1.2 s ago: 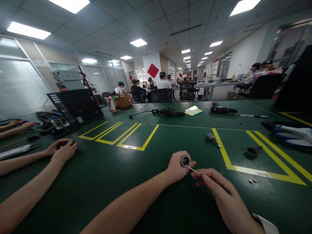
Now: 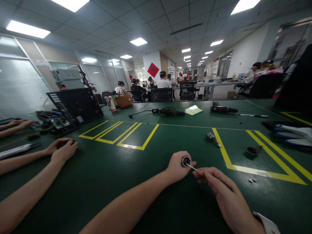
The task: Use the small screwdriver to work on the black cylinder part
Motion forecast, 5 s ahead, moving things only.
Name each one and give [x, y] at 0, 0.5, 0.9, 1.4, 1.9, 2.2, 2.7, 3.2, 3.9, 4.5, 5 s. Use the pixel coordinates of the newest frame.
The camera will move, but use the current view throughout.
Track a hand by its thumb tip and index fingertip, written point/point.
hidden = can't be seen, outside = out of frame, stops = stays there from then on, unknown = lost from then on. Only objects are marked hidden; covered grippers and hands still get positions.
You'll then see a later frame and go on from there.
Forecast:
left hand: [196, 164]/[190, 165] [197, 163]/[190, 165] [195, 162]/[189, 165] [194, 162]/[189, 164] [198, 165]/[192, 158] [197, 164]/[191, 163] [196, 162]/[188, 162] [195, 162]/[189, 163] [195, 167]/[192, 166] [196, 167]/[192, 167] [196, 163]/[191, 164]
right hand: [205, 172]/[198, 173] [206, 169]/[198, 169] [205, 170]/[197, 169] [206, 173]/[198, 172] [204, 173]/[196, 171] [204, 172]/[196, 171] [205, 169]/[197, 168] [205, 169]/[198, 170] [206, 166]/[201, 175] [205, 166]/[200, 173] [209, 163]/[202, 167]

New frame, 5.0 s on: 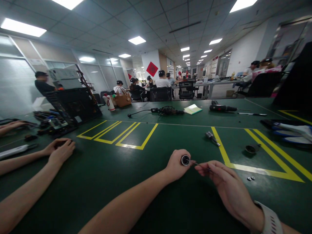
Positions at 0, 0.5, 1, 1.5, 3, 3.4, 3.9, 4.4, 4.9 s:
black cylindrical part: [185, 160] [186, 162] [186, 161] [185, 160] hidden hidden [183, 155] [181, 148] [188, 154]
small blue-handled screwdriver: [200, 166] [199, 168] [200, 168] [202, 169] [208, 162] [210, 161] [209, 162] [211, 163] [223, 162]
left hand: [195, 162]/[190, 163] [194, 164]/[190, 164] [195, 164]/[189, 164] [196, 162]/[189, 163] [213, 200]/[203, 181] [211, 193]/[201, 177] [181, 145]/[188, 155] [180, 145]/[183, 148] [192, 155]/[189, 152]
right hand: [207, 162]/[201, 166] [205, 166]/[198, 169] [206, 165]/[200, 168] [204, 163]/[200, 165] [202, 160]/[200, 160] [204, 158]/[202, 156] [204, 161]/[201, 157] [203, 160]/[200, 158] [212, 152]/[213, 161]

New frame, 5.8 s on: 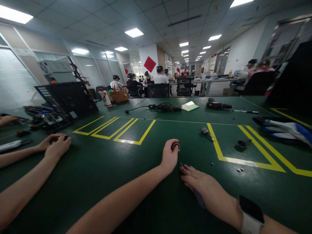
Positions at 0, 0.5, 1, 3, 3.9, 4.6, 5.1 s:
black cylindrical part: [175, 147] [172, 154] [177, 160] [191, 166] [171, 156] [175, 160] [176, 161]
small blue-handled screwdriver: [192, 185] [195, 188] [196, 191] [218, 209] [227, 174] [206, 164] [205, 167]
left hand: [177, 146]/[179, 141] [171, 157]/[173, 147] [178, 164]/[181, 154] [201, 175]/[199, 162] [172, 155]/[173, 150] [175, 163]/[176, 152] [176, 164]/[178, 154]
right hand: [192, 186]/[180, 181] [198, 188]/[186, 195] [200, 191]/[187, 196] [223, 225]/[212, 224] [221, 177]/[215, 161] [196, 156]/[195, 166] [195, 160]/[195, 170]

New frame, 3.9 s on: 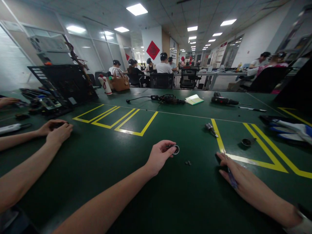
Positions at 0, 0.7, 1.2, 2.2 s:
black cylindrical part: [175, 150] [178, 154] [179, 154] [182, 161]
small blue-handled screwdriver: [229, 170] [212, 161] [209, 163] [205, 185]
left hand: [175, 149]/[176, 144] [178, 157]/[179, 146] [179, 158]/[181, 148] [186, 165]/[184, 157]
right hand: [222, 173]/[217, 157] [202, 152]/[198, 162] [199, 156]/[197, 165] [199, 185]/[191, 176]

